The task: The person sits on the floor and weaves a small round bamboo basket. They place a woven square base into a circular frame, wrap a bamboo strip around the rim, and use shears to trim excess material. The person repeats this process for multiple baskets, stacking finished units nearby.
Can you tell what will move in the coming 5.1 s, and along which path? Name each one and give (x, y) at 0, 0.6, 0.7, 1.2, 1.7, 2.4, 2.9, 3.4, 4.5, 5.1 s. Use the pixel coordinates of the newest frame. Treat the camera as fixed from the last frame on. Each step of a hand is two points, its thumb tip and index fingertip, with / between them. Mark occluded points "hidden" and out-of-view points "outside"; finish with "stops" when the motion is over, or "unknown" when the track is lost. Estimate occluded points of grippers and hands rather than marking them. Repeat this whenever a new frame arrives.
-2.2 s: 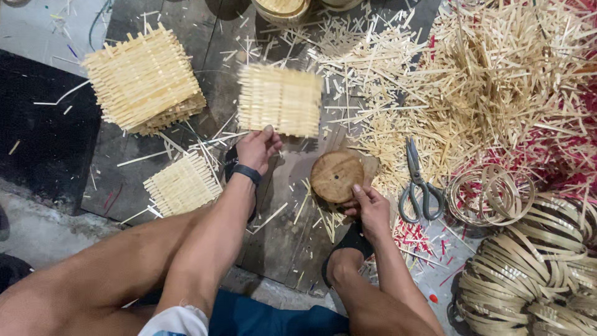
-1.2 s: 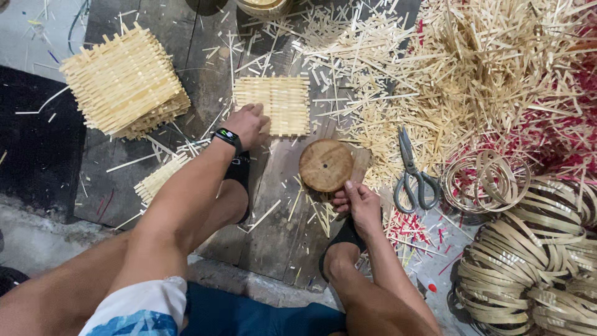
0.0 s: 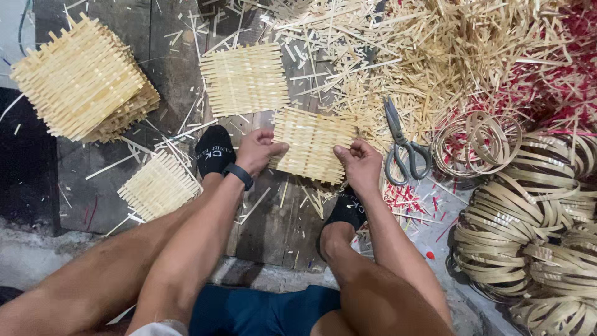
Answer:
bamboo rim ring: hidden hidden hidden hidden (479, 147) (418, 166) (372, 190) (344, 139) (318, 142) (315, 141)
left hand: (286, 145)/(276, 134) (303, 174)/(301, 174) (303, 174)/(301, 174) (306, 176)/(304, 178) (299, 182)/(302, 185) (398, 169)/(403, 157) (362, 123)/(362, 175) (296, 100)/(318, 110) (291, 123)/(289, 121) (289, 129)/(286, 124)
right hand: (337, 149)/(342, 146) (339, 137)/(361, 120) (328, 126)/(339, 109) (322, 122)/(323, 118) (432, 122)/(443, 119) (431, 179)/(435, 165) (369, 187)/(365, 179) (387, 116)/(370, 116) (346, 139)/(348, 139) (344, 140)/(350, 136)

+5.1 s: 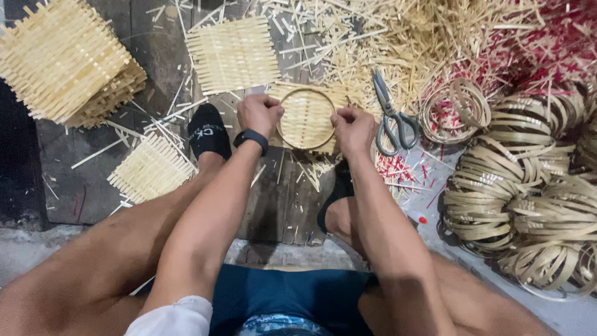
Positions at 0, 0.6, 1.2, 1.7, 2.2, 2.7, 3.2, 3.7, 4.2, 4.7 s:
left hand: (279, 108)/(276, 103) (284, 112)/(277, 106) (283, 113)/(277, 107) (282, 115)/(277, 109) (317, 93)/(318, 89) (317, 92)/(316, 88) (317, 93)/(312, 96) (317, 92)/(312, 94) (310, 88)/(308, 90) (286, 97)/(284, 93)
right hand: (335, 115)/(340, 112) (337, 115)/(342, 113) (336, 112)/(340, 112) (335, 113)/(340, 112) (301, 146)/(298, 157) (300, 148)/(300, 155) (333, 118)/(335, 126) (332, 106)/(334, 105) (335, 112)/(336, 108) (319, 141)/(315, 141)

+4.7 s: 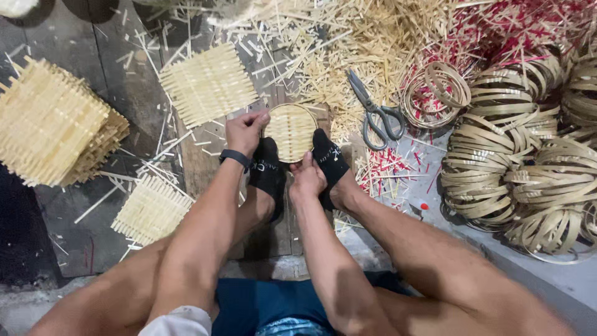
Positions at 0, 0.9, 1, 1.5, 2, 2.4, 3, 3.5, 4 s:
woven bamboo square mat: (290, 133) (269, 132) (319, 129) (318, 119) (320, 120) (322, 119) (326, 127) (326, 127) (324, 132)
round wooden mold: hidden (285, 127) (287, 127) (293, 124) (296, 124) (301, 125) (304, 131) stops
bamboo rim ring: (290, 133) (285, 128) (286, 129) (293, 127) (294, 123) (300, 124) (302, 131) stops
metal shears: (371, 110) (371, 110) (371, 110) (371, 121) (344, 126) (350, 123) (341, 119) stops
left hand: (269, 111)/(267, 108) (285, 158)/(291, 149) (289, 153)/(286, 138) (305, 146)/(304, 117) (315, 143)/(287, 111) (311, 144)/(296, 112) (302, 151)/(309, 113) (308, 145)/(298, 110) (301, 151)/(307, 117)
right hand: (309, 146)/(306, 147) (458, 85)/(459, 82) (410, 115)/(411, 113) (373, 144)/(378, 135) (352, 144)/(367, 128) (362, 132)/(372, 124) (358, 131)/(368, 119) stops

